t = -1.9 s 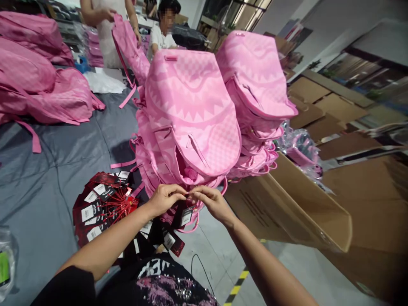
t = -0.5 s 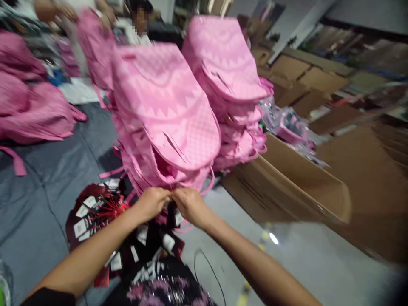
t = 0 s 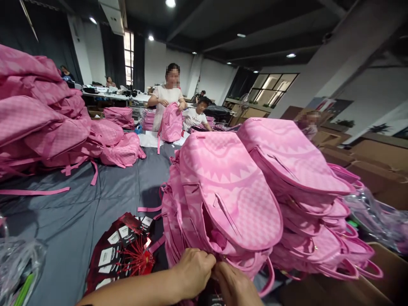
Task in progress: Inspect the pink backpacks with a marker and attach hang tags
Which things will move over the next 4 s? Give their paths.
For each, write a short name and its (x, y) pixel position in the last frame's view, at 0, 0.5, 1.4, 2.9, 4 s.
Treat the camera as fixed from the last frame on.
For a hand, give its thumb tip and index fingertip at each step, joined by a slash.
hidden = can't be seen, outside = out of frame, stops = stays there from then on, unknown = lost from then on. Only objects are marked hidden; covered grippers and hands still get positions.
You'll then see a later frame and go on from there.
black hang tag with white barcode label: (214, 298) (212, 290) outside outside outside
left hand: (206, 270)/(210, 269) (209, 270)/(212, 268) (211, 274)/(212, 275) (220, 279)/(219, 274) (211, 273)/(214, 268)
right hand: (216, 270)/(216, 281) (215, 270)/(215, 271) (219, 272)/(217, 271) (223, 276)/(225, 267) (225, 275)/(229, 268)

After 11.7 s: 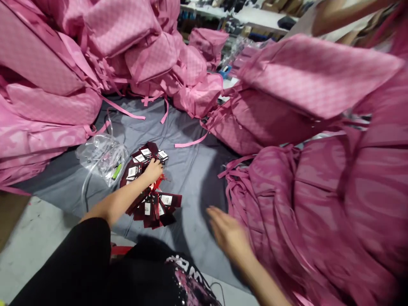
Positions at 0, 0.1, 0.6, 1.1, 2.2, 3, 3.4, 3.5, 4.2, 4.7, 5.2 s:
black hang tag with white barcode label: hidden hidden hidden hidden (212, 237) (217, 272) (229, 281) (239, 290) (243, 283) (239, 276) (235, 277)
left hand: (160, 173)/(162, 176) (160, 172)/(161, 176) (184, 188)/(182, 191) (202, 196)/(200, 196) (216, 217)/(219, 207) (242, 263)/(243, 265) (244, 275)/(243, 271) (238, 275)/(245, 265) (249, 276)/(253, 282) (247, 270)/(249, 273) (243, 270)/(242, 272)
right hand: (205, 220)/(198, 212) (192, 218)/(185, 212) (188, 204)/(189, 197) (197, 205)/(194, 205) (221, 248)/(214, 245) (251, 275)/(248, 265) (266, 292)/(258, 280) (267, 289)/(259, 279) (255, 283)/(248, 269) (256, 279)/(248, 273) (249, 278)/(242, 273)

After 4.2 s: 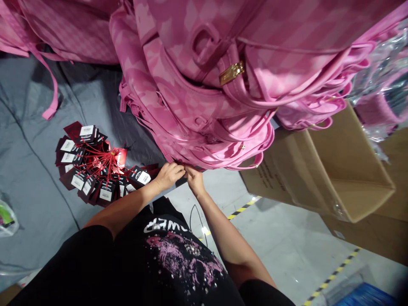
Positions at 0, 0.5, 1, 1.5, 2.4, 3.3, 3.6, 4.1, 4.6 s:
black hang tag with white barcode label: (180, 181) (176, 180) (175, 183) (173, 180) (172, 180) (173, 182) stops

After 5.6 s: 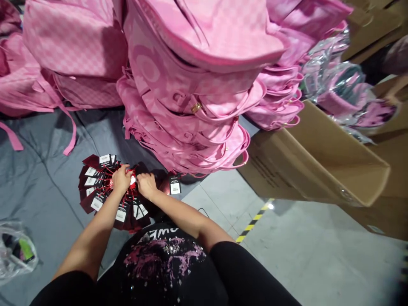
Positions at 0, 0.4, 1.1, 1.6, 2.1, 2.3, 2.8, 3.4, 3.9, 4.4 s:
black hang tag with white barcode label: hidden hidden (185, 195) (205, 182) (220, 184) (212, 195) (205, 186) (217, 196) hidden hidden
left hand: (131, 172)/(130, 166) (140, 173)/(139, 167) (188, 185)/(189, 187) (207, 176)/(207, 176) (214, 184)/(213, 178) (215, 191)/(213, 178) (205, 179)/(207, 178) (219, 182)/(222, 183) (212, 179)/(213, 181) (210, 180)/(212, 180)
right hand: (138, 183)/(138, 181) (141, 185)/(141, 186) (191, 187)/(188, 187) (220, 175)/(214, 170) (237, 167)/(233, 170) (235, 166)/(231, 169) (229, 171)/(224, 168) (223, 174)/(222, 177) (220, 176)/(219, 179) (216, 178)/(217, 181)

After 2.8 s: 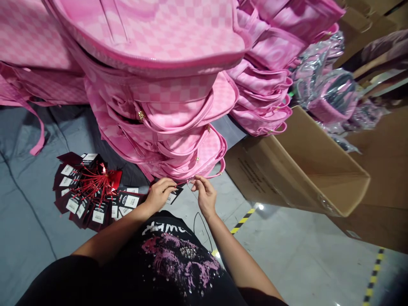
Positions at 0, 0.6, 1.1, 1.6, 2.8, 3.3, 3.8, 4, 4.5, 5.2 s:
black hang tag with white barcode label: (173, 196) (181, 208) hidden hidden hidden hidden hidden hidden hidden hidden
left hand: (174, 188)/(177, 187) (186, 193)/(190, 194) (181, 188)/(183, 190) (180, 188)/(183, 189) (180, 190)/(180, 193) (181, 191)/(180, 194) (181, 189)/(182, 194) (181, 189)/(183, 191) stops
right hand: (198, 180)/(195, 177) (190, 185)/(190, 187) (187, 186)/(188, 189) (185, 187)/(186, 191) (186, 189)/(186, 194) (187, 190)/(185, 194) (185, 188)/(184, 192) stops

